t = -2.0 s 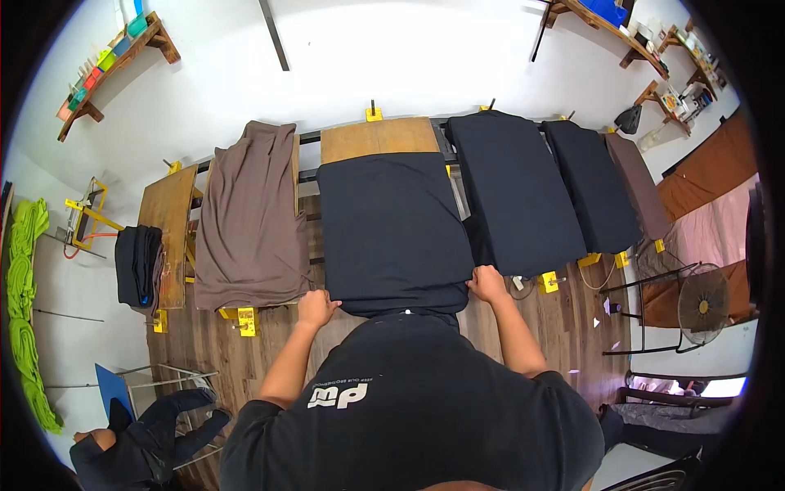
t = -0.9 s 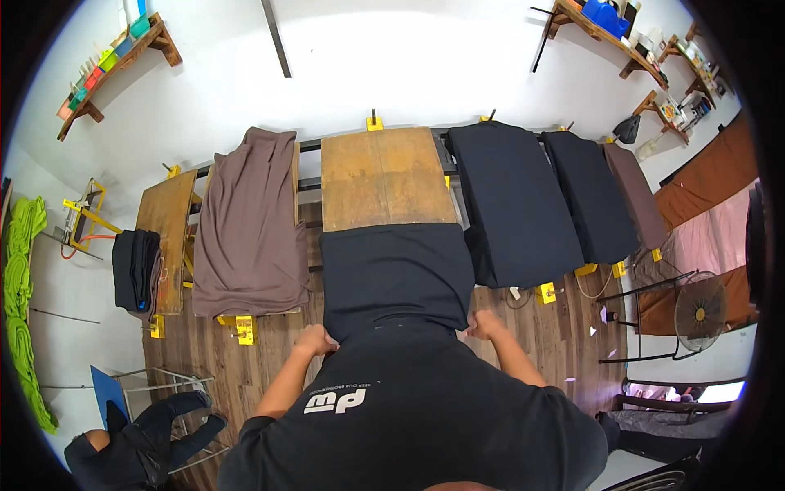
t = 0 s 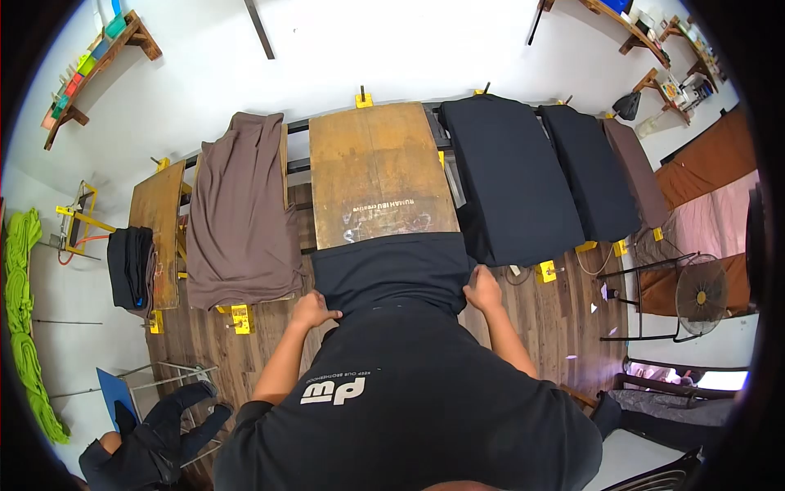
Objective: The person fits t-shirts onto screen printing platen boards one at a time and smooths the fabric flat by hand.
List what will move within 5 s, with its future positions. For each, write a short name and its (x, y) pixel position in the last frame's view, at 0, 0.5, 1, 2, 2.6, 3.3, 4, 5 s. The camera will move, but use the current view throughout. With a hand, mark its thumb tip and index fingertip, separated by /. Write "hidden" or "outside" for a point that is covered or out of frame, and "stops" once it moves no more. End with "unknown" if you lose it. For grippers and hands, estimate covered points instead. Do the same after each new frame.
black t-shirt: (392, 275) (392, 297) (387, 295) (364, 224) (376, 213) (375, 216) (374, 229) (400, 263)
left hand: (338, 314)/(320, 310) (343, 329)/(333, 329) (359, 317)/(355, 299) (333, 226)/(290, 193) (336, 294)/(350, 265) (365, 253)/(354, 223) (353, 199)/(351, 187) (387, 277)/(388, 262)
right hand: (468, 285)/(477, 270) (457, 314)/(463, 310) (430, 310)/(431, 276) (428, 211)/(440, 165) (478, 245)/(474, 235) (422, 214)/(419, 202) (408, 269)/(416, 266) (422, 274)/(433, 267)

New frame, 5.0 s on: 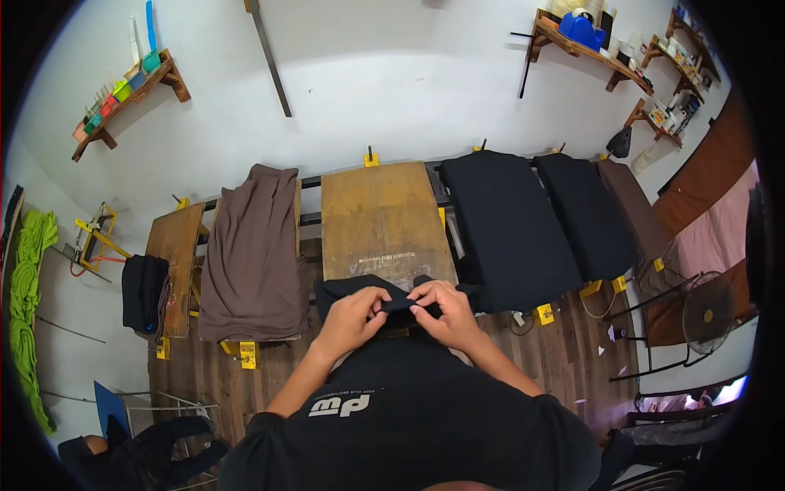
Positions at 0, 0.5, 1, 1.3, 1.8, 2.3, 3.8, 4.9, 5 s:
black t-shirt: (395, 301) (395, 307) (393, 310) (389, 294) (382, 298) (370, 299) (338, 278) (366, 332) (395, 331)
left hand: (384, 314)/(385, 300) (375, 307)/(372, 299) (383, 338)/(376, 338) (387, 322)/(369, 323) (382, 329)/(369, 316) (292, 307)/(269, 316) (215, 236)/(214, 221) (272, 360)/(303, 333) (317, 395)/(301, 371)
right hand: (414, 310)/(423, 303) (419, 318)/(433, 305) (412, 325)/(427, 310) (395, 332)/(401, 315) (390, 329)/(406, 314) (445, 274)/(452, 266) (537, 309)/(495, 266) (512, 335)/(505, 312) (527, 277)/(515, 255)

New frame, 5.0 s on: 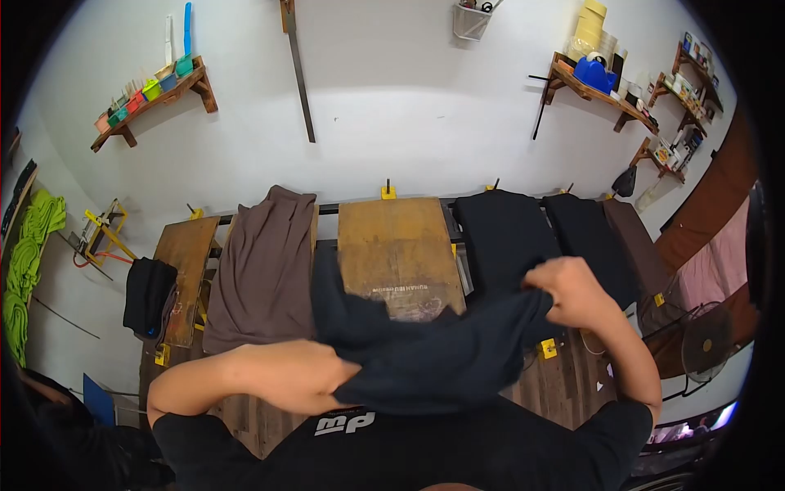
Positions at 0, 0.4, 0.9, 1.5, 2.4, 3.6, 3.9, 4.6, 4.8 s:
black t-shirt: (423, 354) (423, 345) (442, 326) (417, 331) (405, 363) (412, 380) (408, 385) (413, 377) (417, 375)
left hand: (345, 412)/(328, 389) (352, 394)/(333, 372) (382, 364)/(368, 357) (320, 353)/(373, 316) (369, 352)/(392, 351) (382, 386)/(383, 377) (377, 382)/(377, 395) (381, 402)/(381, 387) (382, 401)/(384, 381)
right hand: (542, 308)/(532, 288) (536, 312)/(532, 293) (537, 298)/(522, 279) (485, 356)/(479, 340) (438, 343)/(433, 349) (426, 372)/(433, 369) (433, 394)/(445, 383) (424, 379)/(426, 372) (431, 374)/(430, 374)

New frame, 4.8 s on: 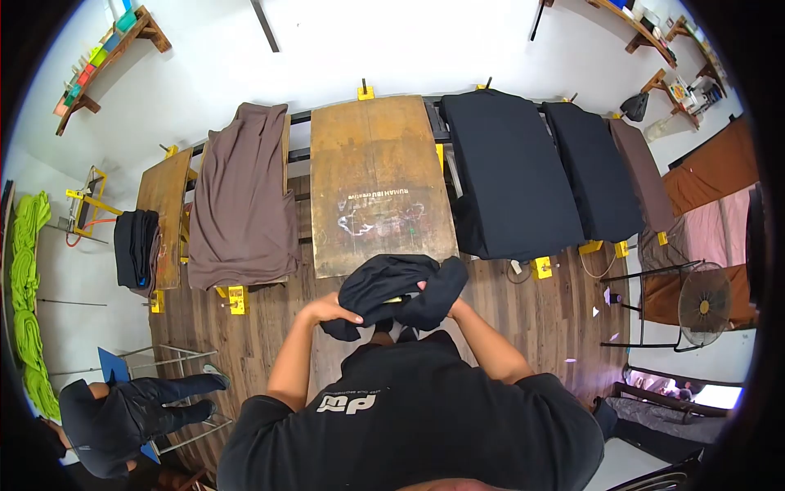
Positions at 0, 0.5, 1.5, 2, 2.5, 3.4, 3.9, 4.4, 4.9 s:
black t-shirt: (397, 290) (390, 295) (381, 289) (387, 258) (385, 239) (370, 163) (372, 161) (374, 160) (374, 176)
left hand: (360, 320)/(364, 297) (366, 314)/(346, 307) (327, 310)/(324, 304) (328, 292)/(319, 288) (316, 269)/(307, 261) (300, 118)/(300, 121) (302, 112)/(304, 117) (327, 233)/(313, 226) (324, 233)/(315, 232)
right hand: (413, 288)/(413, 288) (414, 301)/(417, 291) (429, 306)/(442, 298) (448, 247)/(455, 232) (434, 216)/(444, 206) (395, 82)/(410, 85) (402, 75)/(408, 68) (450, 192)/(456, 194) (450, 201)/(457, 221)

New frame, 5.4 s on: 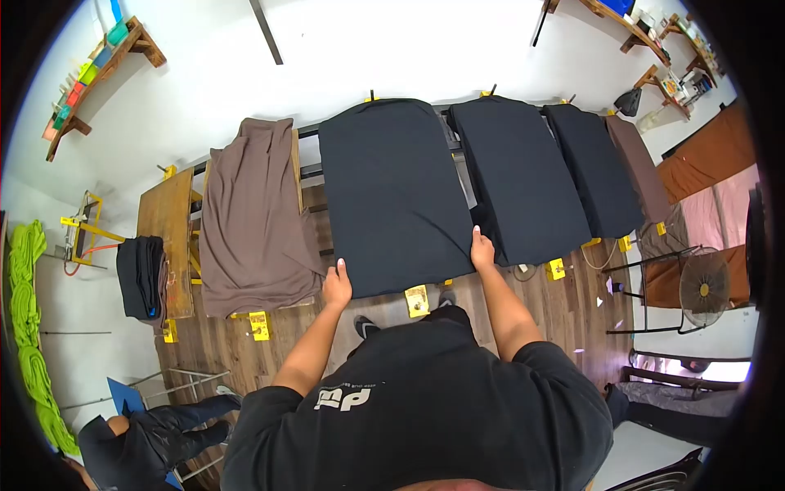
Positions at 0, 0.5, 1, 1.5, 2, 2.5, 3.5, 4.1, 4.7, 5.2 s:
left hand: (342, 259)/(338, 274) (328, 265)/(336, 271) (329, 260)/(342, 270) (321, 262)/(326, 262) (325, 256)/(330, 264) (326, 257)/(331, 265) (326, 260)/(328, 269) (393, 290)/(395, 292) (394, 304)/(390, 312) (393, 284)/(398, 289)
right hand: (476, 225)/(474, 241) (474, 229)/(464, 236) (479, 225)/(472, 243) (474, 224)/(469, 237) (480, 223)/(476, 233) (478, 224)/(474, 234) (473, 224)/(472, 236) (439, 285)/(437, 288) (442, 285)/(442, 293) (434, 281)/(434, 285)

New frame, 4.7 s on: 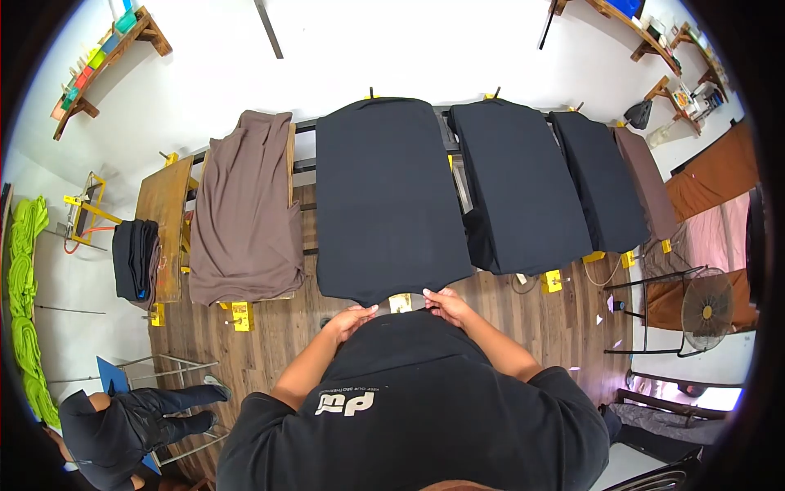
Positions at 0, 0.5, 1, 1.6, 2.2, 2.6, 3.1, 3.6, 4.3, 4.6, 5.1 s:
left hand: (376, 305)/(371, 313) (376, 285)/(382, 290) (380, 291)/(380, 297) (363, 259)/(344, 248) (375, 281)/(358, 253) (312, 248)/(328, 251) (306, 255)/(313, 256) (303, 255)/(307, 263) (311, 256)/(321, 261) (313, 255)/(320, 266) (324, 316)/(326, 319)
right hand: (426, 289)/(427, 298) (419, 284)/(419, 289) (416, 289)/(421, 293) (431, 246)/(445, 236) (410, 280)/(416, 249) (459, 228)/(472, 226) (475, 234)/(465, 241) (479, 235)/(473, 244) (472, 237)/(465, 244) (473, 236)/(470, 248) (460, 222)/(459, 235)

